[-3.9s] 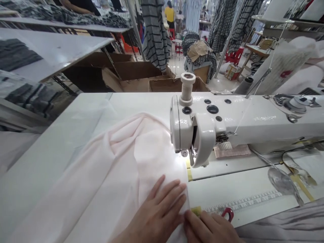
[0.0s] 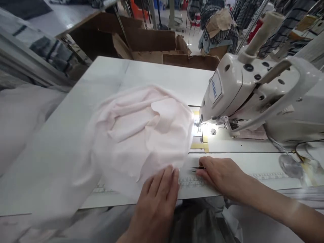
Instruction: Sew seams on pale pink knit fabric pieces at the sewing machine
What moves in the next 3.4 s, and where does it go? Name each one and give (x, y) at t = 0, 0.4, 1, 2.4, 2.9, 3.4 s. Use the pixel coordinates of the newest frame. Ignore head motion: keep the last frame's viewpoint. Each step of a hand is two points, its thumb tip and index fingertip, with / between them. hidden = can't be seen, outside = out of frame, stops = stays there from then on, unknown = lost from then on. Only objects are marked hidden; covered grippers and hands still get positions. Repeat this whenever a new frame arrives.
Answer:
pale pink knit fabric piece: (134, 138) (136, 139) (132, 138) (134, 149) (132, 149) (134, 143)
thread snips with red loop: (200, 168) (184, 168) (183, 166) (202, 164) (201, 163) (225, 162)
left hand: (171, 186)/(178, 172) (170, 187)/(179, 174) (168, 184)/(180, 173) (197, 178)/(202, 166) (196, 178)/(202, 165) (173, 148)/(176, 139)
right hand: (199, 171)/(203, 169) (183, 164)/(190, 163) (182, 165)/(190, 162) (203, 161)/(210, 164) (200, 161)/(207, 162) (216, 164)/(222, 164)

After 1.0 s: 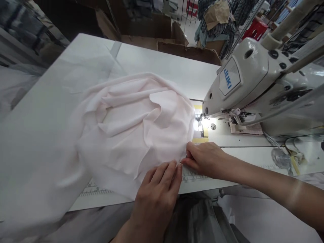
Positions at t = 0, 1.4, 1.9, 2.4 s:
pale pink knit fabric piece: (129, 132) (132, 143) (130, 143) (132, 136)
thread snips with red loop: (184, 161) (203, 157) (202, 157) (226, 155)
left hand: (170, 179)/(182, 167) (199, 172)/(204, 160) (199, 172)/(204, 159) (175, 142)/(177, 133)
right hand: (182, 160)/(190, 156) (204, 155)/(211, 158) (201, 155)/(208, 155) (217, 157)/(222, 157)

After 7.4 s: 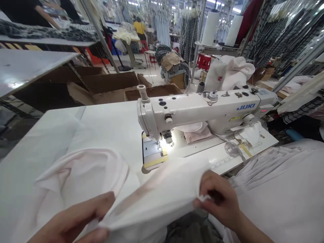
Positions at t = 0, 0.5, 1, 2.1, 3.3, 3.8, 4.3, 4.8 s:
pale pink knit fabric piece: (119, 189) outside (104, 227) (122, 176) (122, 176) (121, 172) (115, 173) (109, 173)
thread snips with red loop: hidden hidden (208, 181) hidden hidden hidden hidden (177, 181)

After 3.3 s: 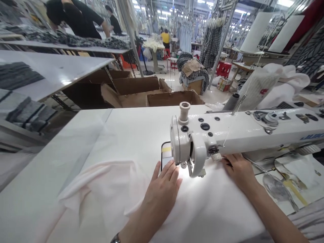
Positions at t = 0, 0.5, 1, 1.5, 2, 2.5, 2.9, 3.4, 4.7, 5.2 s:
pale pink knit fabric piece: (139, 202) (139, 198) (134, 201) (128, 205) (127, 206) (126, 202) (123, 197) (124, 185) (124, 170) (126, 176)
thread snips with red loop: hidden hidden hidden (212, 236) (217, 230) (225, 217) (226, 221) (217, 199) hidden (208, 168)

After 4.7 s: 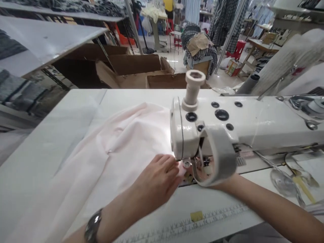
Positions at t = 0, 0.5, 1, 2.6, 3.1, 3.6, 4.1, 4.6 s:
pale pink knit fabric piece: (119, 159) (119, 167) (119, 161) (118, 155) (118, 159) (112, 158) (118, 160) (114, 161)
left hand: (180, 171)/(182, 171) (179, 158)/(173, 167) (176, 160)/(165, 171) (178, 171)/(182, 172) (171, 176)/(182, 172) (174, 164)/(179, 165) (172, 164)/(176, 162) (170, 180)/(176, 176)
right hand: (190, 171)/(184, 172) (186, 187)/(180, 171) (187, 189)/(185, 174) unknown

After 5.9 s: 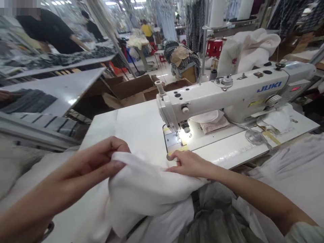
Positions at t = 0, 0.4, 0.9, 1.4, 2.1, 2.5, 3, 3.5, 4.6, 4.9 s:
pale pink knit fabric piece: (147, 192) (123, 216) (143, 218) (109, 221) (121, 197) (155, 181) (147, 179) (141, 170) (141, 163) (143, 168)
thread snips with red loop: hidden (152, 185) (158, 187) (169, 191) hidden hidden (195, 145) (188, 147) (197, 135) (197, 136)
left hand: (120, 161)/(121, 160) (104, 190)/(89, 186) (117, 202)/(125, 208) (100, 188)/(109, 190) (123, 141)/(128, 141) (165, 141)/(163, 146) (162, 143)/(164, 142) (163, 151)/(169, 146) (173, 149)/(179, 150) (177, 157)/(180, 152)
right hand: (170, 169)/(173, 161) (148, 188)/(155, 179) (159, 157)/(153, 155) (146, 226)/(152, 209) (176, 237)/(187, 228) (188, 217)/(191, 219) (180, 164)/(172, 159) (181, 160)/(173, 158) (183, 155)/(187, 153) (185, 156)/(191, 155)

